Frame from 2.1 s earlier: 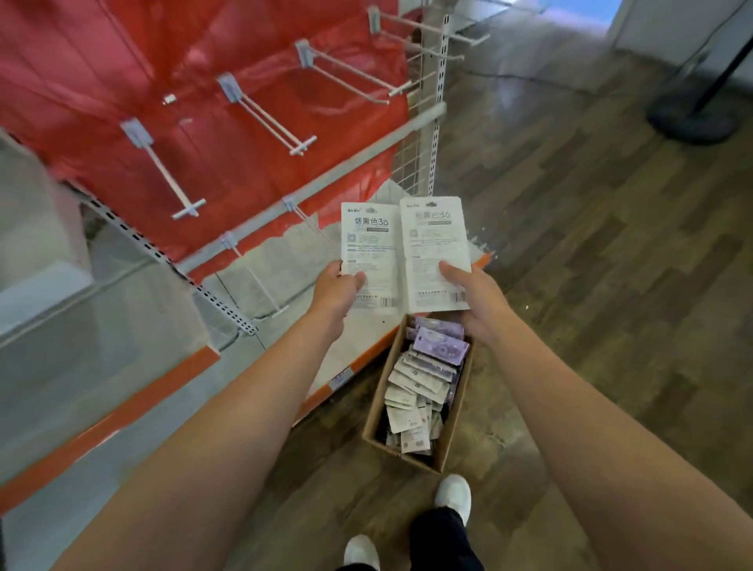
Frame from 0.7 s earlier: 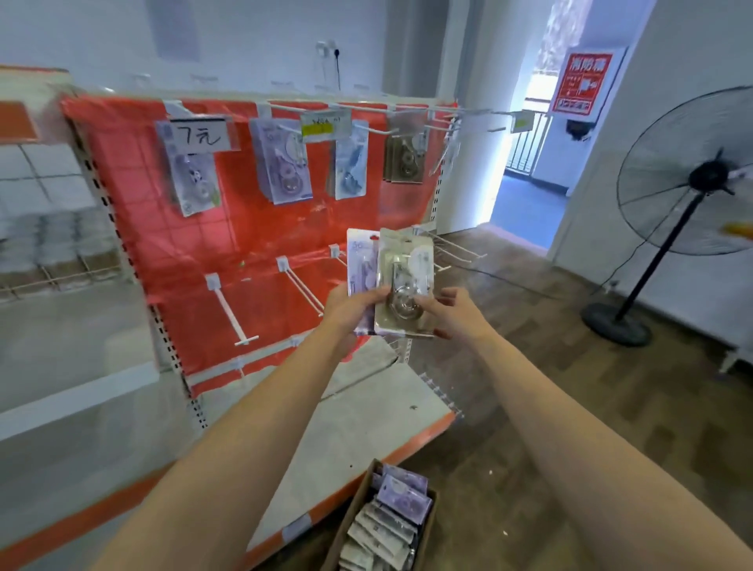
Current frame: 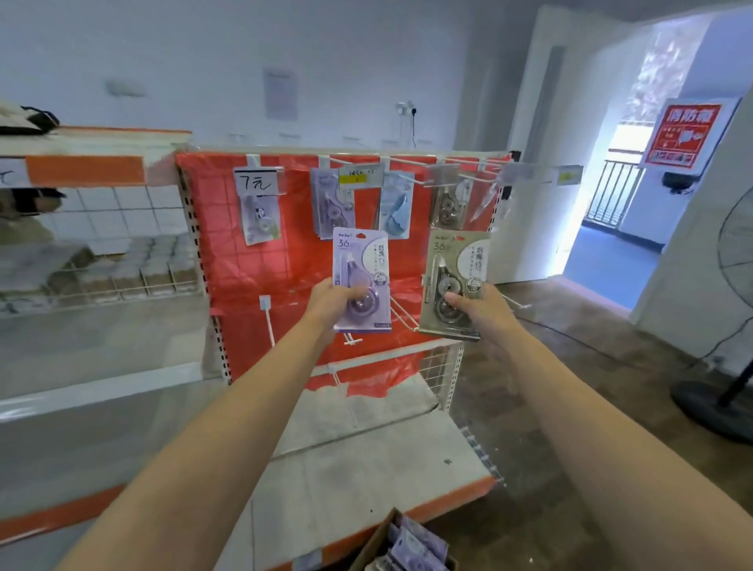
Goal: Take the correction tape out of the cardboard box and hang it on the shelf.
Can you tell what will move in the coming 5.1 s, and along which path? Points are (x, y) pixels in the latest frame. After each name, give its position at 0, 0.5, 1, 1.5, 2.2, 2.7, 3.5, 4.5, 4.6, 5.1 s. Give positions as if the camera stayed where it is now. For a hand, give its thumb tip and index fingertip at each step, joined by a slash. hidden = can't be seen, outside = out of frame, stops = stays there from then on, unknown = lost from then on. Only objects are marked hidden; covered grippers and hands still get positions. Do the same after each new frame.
purple correction tape pack: (361, 280) (416, 288) (410, 282) (363, 234) (356, 230) (357, 218) (354, 225) (337, 219) (336, 220) (335, 206)
olive correction tape pack: (454, 284) (515, 284) (492, 279) (427, 233) (407, 217) (407, 214) (408, 216) (387, 220) (389, 222) (408, 226)
left hand: (367, 292)/(362, 283) (425, 298)/(416, 290) (417, 293)/(405, 286) (369, 248)/(362, 243) (356, 244)/(352, 232) (361, 227)/(357, 219) (358, 229)/(354, 228) (341, 214)/(332, 231) (342, 220)/(327, 239) (401, 234)/(399, 244)
right hand: (436, 295)/(449, 285) (493, 295)/(503, 281) (474, 298)/(480, 280) (420, 252)/(426, 236) (402, 234)/(405, 220) (401, 231)/(405, 216) (402, 233)/(407, 220) (383, 235)/(390, 224) (384, 235)/(391, 225) (403, 244)/(410, 233)

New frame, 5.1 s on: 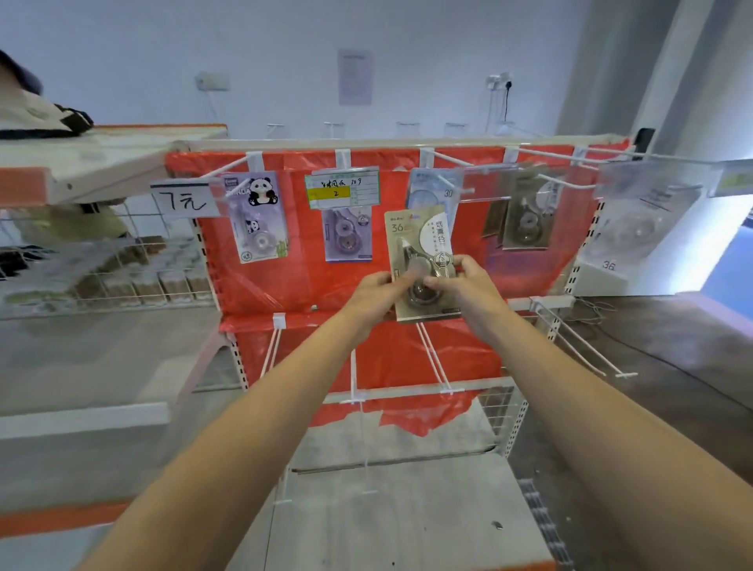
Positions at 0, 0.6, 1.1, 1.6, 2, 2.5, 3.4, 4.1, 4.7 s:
olive correction tape pack: (421, 263) (553, 256) (601, 242) (600, 234) (556, 219) (526, 206) (519, 208) stops
left hand: (418, 269)/(419, 279) (549, 273)/(547, 268) (603, 258)/(587, 256) (595, 269)/(587, 274) (540, 291)/(537, 287) (514, 309)/(504, 291) (433, 375)/(433, 347) (395, 555)/(395, 532) outside
right hand: (421, 283)/(434, 267) (554, 269)/(552, 262) (605, 261)/(604, 250) (604, 249)/(594, 241) (571, 237)/(567, 235) (541, 221)/(539, 223) (506, 321)/(521, 312) (443, 555)/(456, 539) outside

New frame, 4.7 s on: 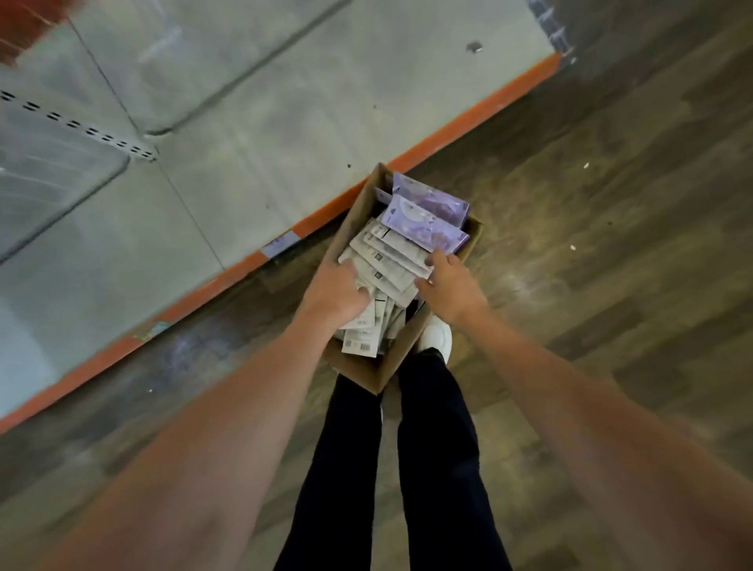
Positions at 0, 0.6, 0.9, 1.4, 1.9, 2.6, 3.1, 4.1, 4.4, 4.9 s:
panda correction tape pack: hidden (401, 249) (397, 256) (363, 268) (411, 350) hidden hidden hidden hidden hidden
left hand: (365, 285)/(356, 273) (419, 248)/(402, 251) (398, 267)/(389, 256) (374, 298)/(367, 260) (372, 380)/(368, 360) unknown
right hand: (417, 277)/(427, 261) (434, 272)/(437, 259) (431, 275)/(436, 257) (368, 300)/(390, 268) (367, 414)/(367, 386) unknown

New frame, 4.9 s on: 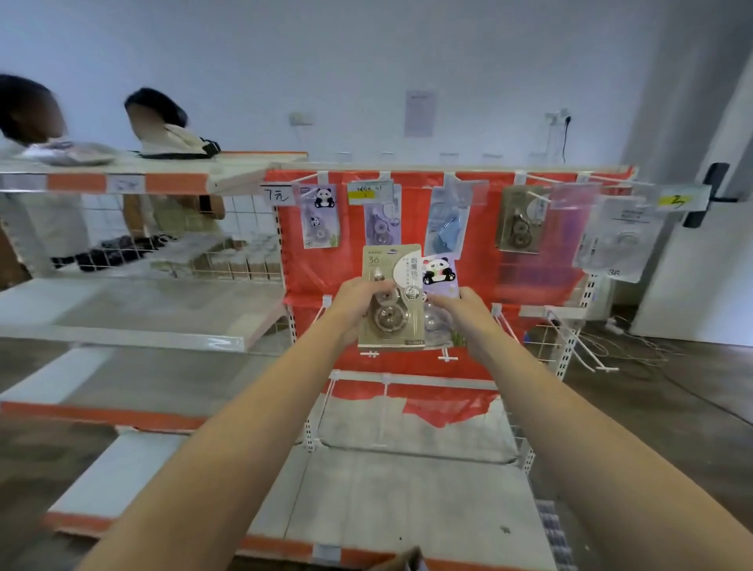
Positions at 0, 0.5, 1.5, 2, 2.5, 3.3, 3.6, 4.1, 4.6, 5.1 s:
olive correction tape pack: (392, 295) (479, 292) (559, 244) (537, 233) (520, 223) stops
panda correction tape pack: (441, 299) (449, 266) (501, 256) (507, 247) (504, 244) (478, 255) (441, 264) (326, 300) (294, 298) (284, 332)
left hand: (392, 291)/(394, 288) (475, 276)/(454, 275) (485, 248)/(488, 251) (487, 240)/(487, 244) (480, 240)/(484, 244) (456, 250)/(458, 254) (426, 259)/(433, 261) (331, 288)/(341, 294) (282, 332)/(278, 342) (248, 374)/(255, 381)
right hand: (427, 298)/(432, 298) (469, 302)/(473, 293) (550, 255)/(572, 240) (541, 242)/(551, 247) (528, 229)/(539, 231) (512, 271)/(515, 278) (484, 289)/(484, 291) (338, 323)/(350, 321) (304, 312)/(318, 313) (293, 352)/(315, 349)

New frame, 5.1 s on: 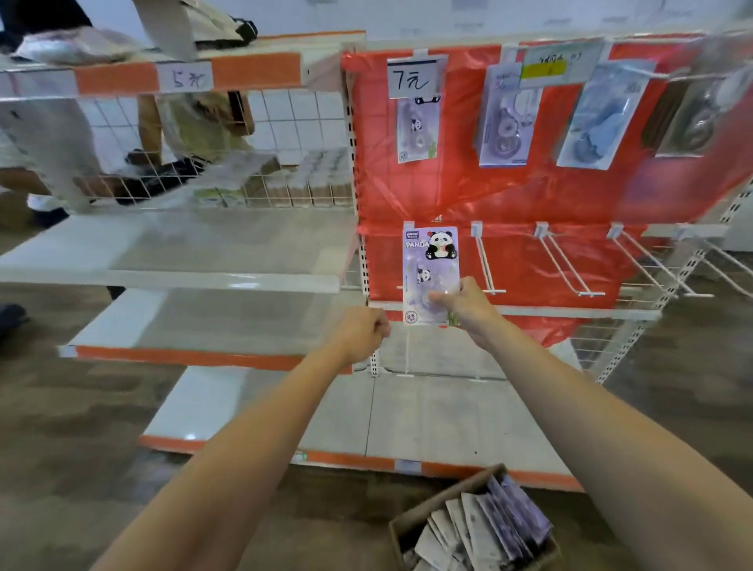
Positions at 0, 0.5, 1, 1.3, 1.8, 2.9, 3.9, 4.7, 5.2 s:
panda correction tape pack: (431, 276) (413, 346) (407, 342) (396, 347) (397, 344) (400, 293) (389, 294) hidden hidden
left hand: (376, 323)/(382, 331) (343, 351)/(344, 361) (370, 339)/(369, 344) (378, 327)/(377, 331) (389, 313)/(388, 319) (400, 285)/(388, 275) (442, 355)/(437, 341) (466, 494)/(468, 482) (469, 522)/(470, 511)
right hand: (424, 296)/(445, 291) (416, 364)/(439, 359) (411, 354)/(428, 353) (409, 342)/(420, 341) (407, 328)/(421, 323) (421, 310)/(432, 295) (462, 393)/(475, 379) (476, 522)/(494, 515) (487, 533)/(505, 530)

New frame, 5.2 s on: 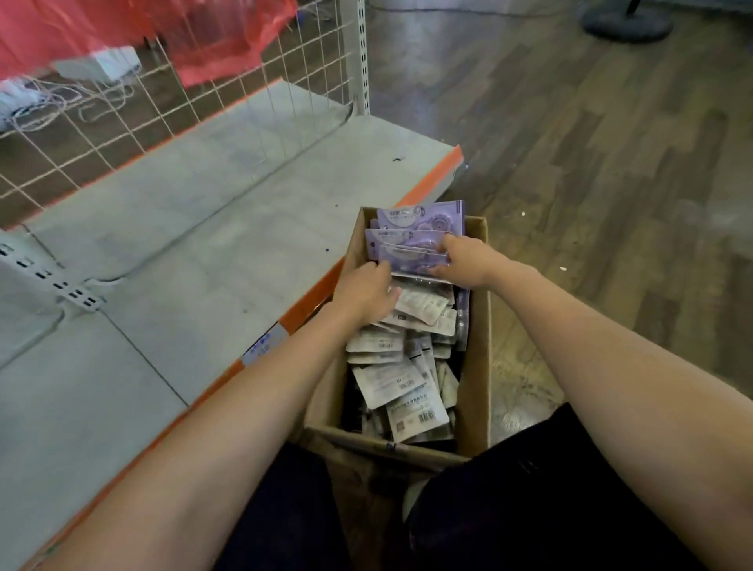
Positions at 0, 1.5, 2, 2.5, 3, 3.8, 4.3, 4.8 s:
white correction tape pack: hidden (429, 283) (440, 255) (414, 215) (346, 181) (271, 142) (250, 190) outside
white correction tape pack: (414, 304) (414, 304) (425, 316) (378, 278) (323, 244) (279, 169) (278, 144) hidden
left hand: (398, 283)/(386, 275) (379, 268)/(370, 272) (400, 329)/(406, 306) (383, 257)/(378, 246) (337, 186)/(328, 180) (320, 179)/(308, 163) (263, 194)/(253, 180) outside
right hand: (428, 266)/(439, 245) (466, 264)/(457, 261) (489, 245)/(475, 251) (458, 221)/(448, 226) (381, 218)/(374, 223) (362, 189)/(354, 193) (362, 175)/(355, 167) (224, 21)/(216, 14)

